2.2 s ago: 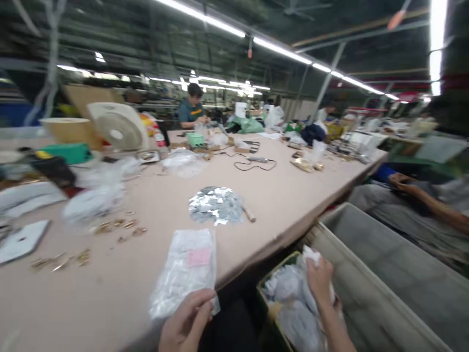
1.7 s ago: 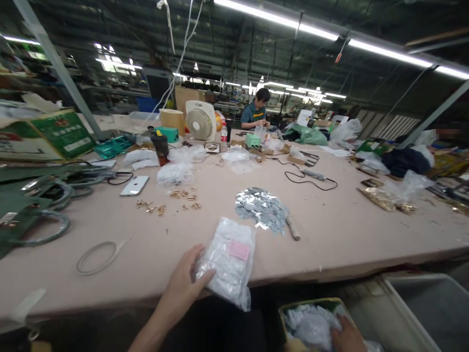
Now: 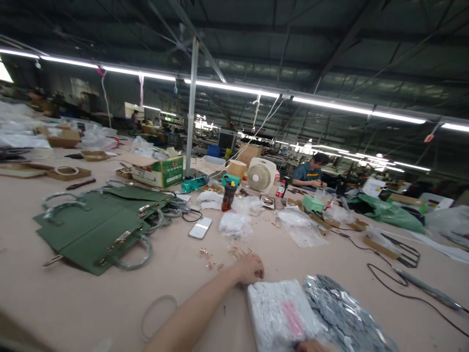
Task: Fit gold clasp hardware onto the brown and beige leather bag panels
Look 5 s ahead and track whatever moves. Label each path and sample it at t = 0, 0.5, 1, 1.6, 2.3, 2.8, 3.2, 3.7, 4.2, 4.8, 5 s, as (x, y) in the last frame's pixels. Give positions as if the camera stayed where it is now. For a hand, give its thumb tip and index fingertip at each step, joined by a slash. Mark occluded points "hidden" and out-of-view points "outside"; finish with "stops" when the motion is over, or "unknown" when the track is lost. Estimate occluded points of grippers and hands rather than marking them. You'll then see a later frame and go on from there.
clear plastic bag with pink label: hidden hidden (283, 315) (280, 292) (280, 294) (279, 293) (278, 297) (276, 305) (278, 303) (277, 303) (280, 306)
left hand: (263, 284)/(262, 280) (240, 267)/(244, 266) (249, 261)/(251, 261) (276, 305)/(279, 291) (286, 308)/(281, 282) (281, 304)/(278, 279) (285, 305)/(275, 274) (288, 303)/(273, 270) (287, 314)/(275, 271) (292, 293)/(273, 267) (291, 292)/(272, 266)

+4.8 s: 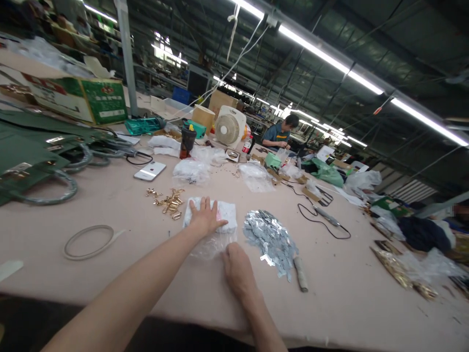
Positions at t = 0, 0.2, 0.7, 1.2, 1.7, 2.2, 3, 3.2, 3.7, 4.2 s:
left hand: (227, 218)/(216, 201) (227, 217)/(216, 201) (227, 218)/(217, 201) (232, 236)/(229, 218) (235, 232)/(224, 244) (228, 211)/(227, 222) (231, 214)/(230, 223) (233, 196)/(231, 205) (214, 207)/(214, 207) (204, 228)/(216, 209)
right hand: (226, 255)/(226, 261) (231, 268)/(230, 273) (234, 265)/(229, 269) (252, 262)/(247, 261) (230, 259)/(234, 243) (233, 261)/(225, 264) (208, 252)/(203, 257) (201, 261)/(198, 268) (219, 245)/(216, 232) (225, 230)/(227, 219)

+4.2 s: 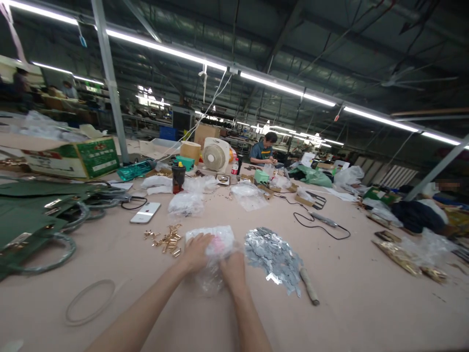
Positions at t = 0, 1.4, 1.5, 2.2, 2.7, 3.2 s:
left hand: (204, 258)/(213, 237) (215, 232)/(212, 229) (217, 229)/(212, 228) (224, 221)/(217, 228) (221, 220)/(215, 232) (227, 228)/(221, 237)

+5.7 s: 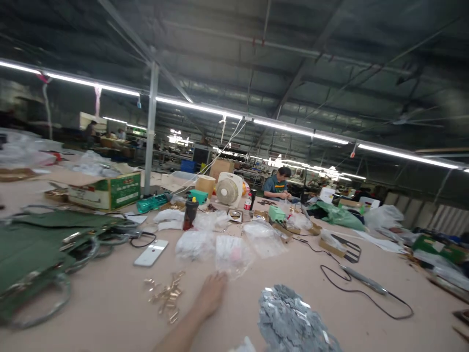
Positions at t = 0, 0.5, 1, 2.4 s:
white paper-wrapped packet: hidden outside outside (189, 347)
white paper-wrapped packet: hidden (230, 333) hidden (236, 324)
left hand: (222, 288)/(228, 276) (212, 351)/(210, 318) outside/(179, 327) (186, 342)/(174, 306)

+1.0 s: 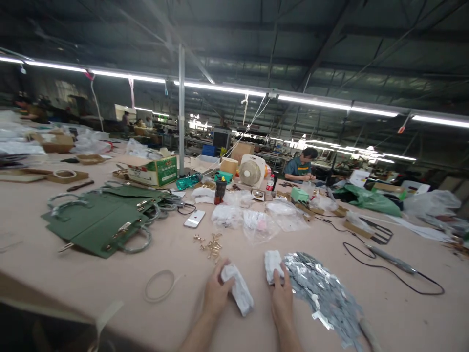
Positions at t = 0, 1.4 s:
white paper-wrapped packet: (237, 288) (237, 273)
left hand: (232, 280)/(228, 262) (235, 269)/(222, 250)

